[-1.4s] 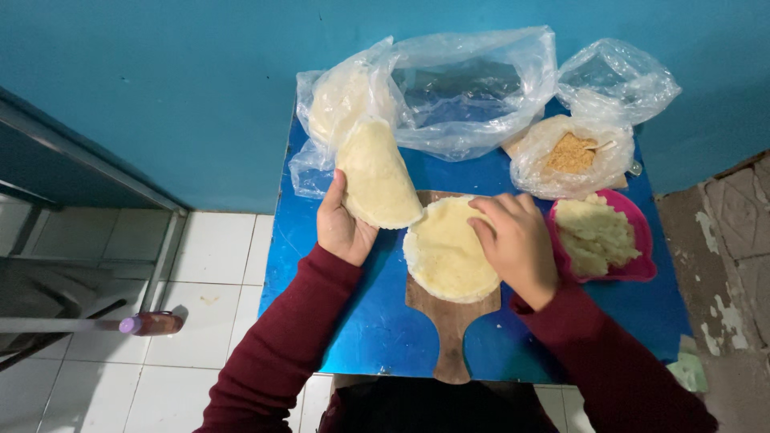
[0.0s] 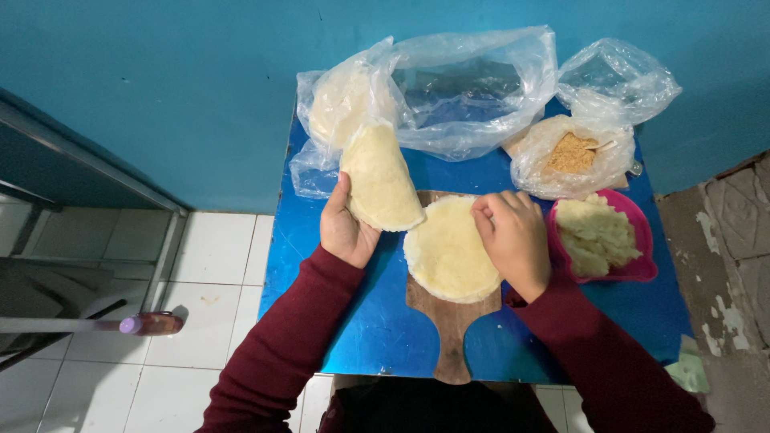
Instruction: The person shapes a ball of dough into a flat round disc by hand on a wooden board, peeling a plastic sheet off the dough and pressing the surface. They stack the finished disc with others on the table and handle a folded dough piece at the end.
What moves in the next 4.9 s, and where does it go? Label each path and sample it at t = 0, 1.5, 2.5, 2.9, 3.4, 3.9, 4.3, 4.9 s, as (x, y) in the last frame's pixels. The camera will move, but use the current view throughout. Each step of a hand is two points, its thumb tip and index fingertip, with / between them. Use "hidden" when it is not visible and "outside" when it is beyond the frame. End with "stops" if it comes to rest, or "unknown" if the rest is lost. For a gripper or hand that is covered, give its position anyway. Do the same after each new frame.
bunch of thin pale dough wrappers: (380, 179) (399, 194) (402, 203) (395, 197) (347, 181) (356, 186) stops
thin round dough wrapper: hidden (426, 189) (495, 187) (512, 182) (478, 270) (456, 243) stops
left hand: (341, 174)/(371, 155) (395, 224)/(371, 157) (366, 216)/(380, 151) (355, 208)/(371, 148) (331, 193)/(340, 145) (337, 195)/(348, 150) stops
right hand: (475, 212)/(479, 211) (445, 187)/(441, 191) (531, 144)/(523, 137) (554, 156)/(545, 150) (487, 234)/(476, 225) (465, 214)/(456, 174) (446, 278)/(454, 267) (442, 275)/(442, 269)

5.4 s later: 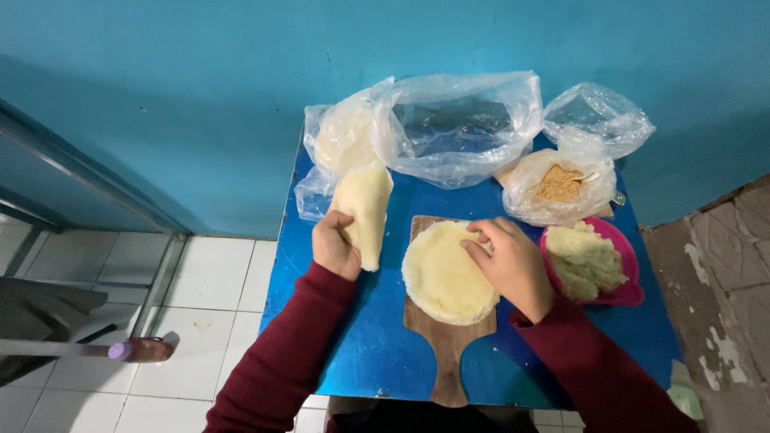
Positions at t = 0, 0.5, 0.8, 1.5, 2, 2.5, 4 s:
bunch of thin pale dough wrappers: (363, 210) (406, 209) (402, 203) (406, 221) (401, 225) (394, 230) (389, 228)
left hand: (348, 217)/(357, 184) (388, 224)/(402, 190) (399, 233)/(419, 202) (409, 238)/(415, 227) (404, 234)/(401, 218) (415, 245)/(407, 237) (353, 207)/(381, 193)
right hand: (468, 240)/(472, 229) (407, 252)/(418, 237) (411, 245)/(418, 235) (423, 233)/(428, 232) (424, 244)/(428, 243) (417, 242)/(412, 222) (559, 160)/(540, 167)

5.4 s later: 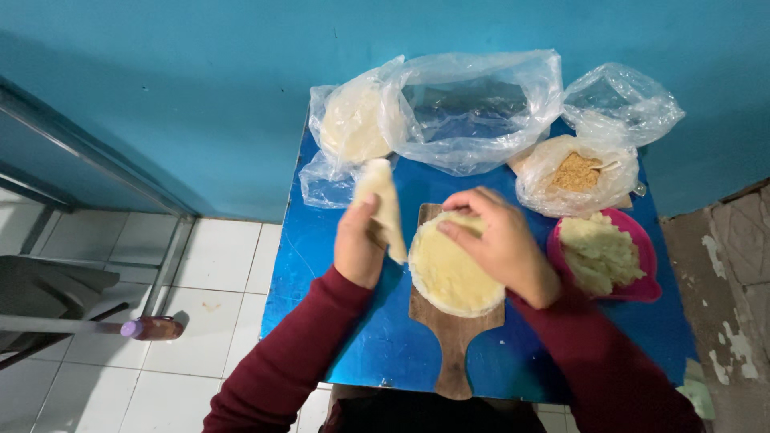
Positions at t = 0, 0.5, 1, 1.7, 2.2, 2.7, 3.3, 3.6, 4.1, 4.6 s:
bunch of thin pale dough wrappers: (380, 207) (422, 220) (424, 212) (417, 219) (418, 231) (392, 265) (370, 305) (289, 323) (290, 327) (316, 325)
thin round dough wrapper: hidden hidden hidden hidden hidden (454, 255) (485, 288) (571, 264) (465, 257) (462, 258)
left hand: (363, 196)/(382, 186) (421, 227)/(426, 206) (428, 236)/(425, 218) (402, 217)/(407, 213) (402, 211)/(408, 218) (356, 238)/(395, 223) (313, 273)/(346, 260) (247, 284)/(279, 270) (252, 303)/(269, 301) (289, 301)/(302, 297)
right hand: (440, 230)/(447, 207) (444, 222)/(436, 219) (439, 227)/(433, 219) (433, 223)/(431, 222) (441, 217)/(437, 215) (484, 234)/(458, 232) (555, 252)/(533, 259) (580, 247)/(562, 252) (465, 226)/(456, 216) (460, 225)/(450, 196)

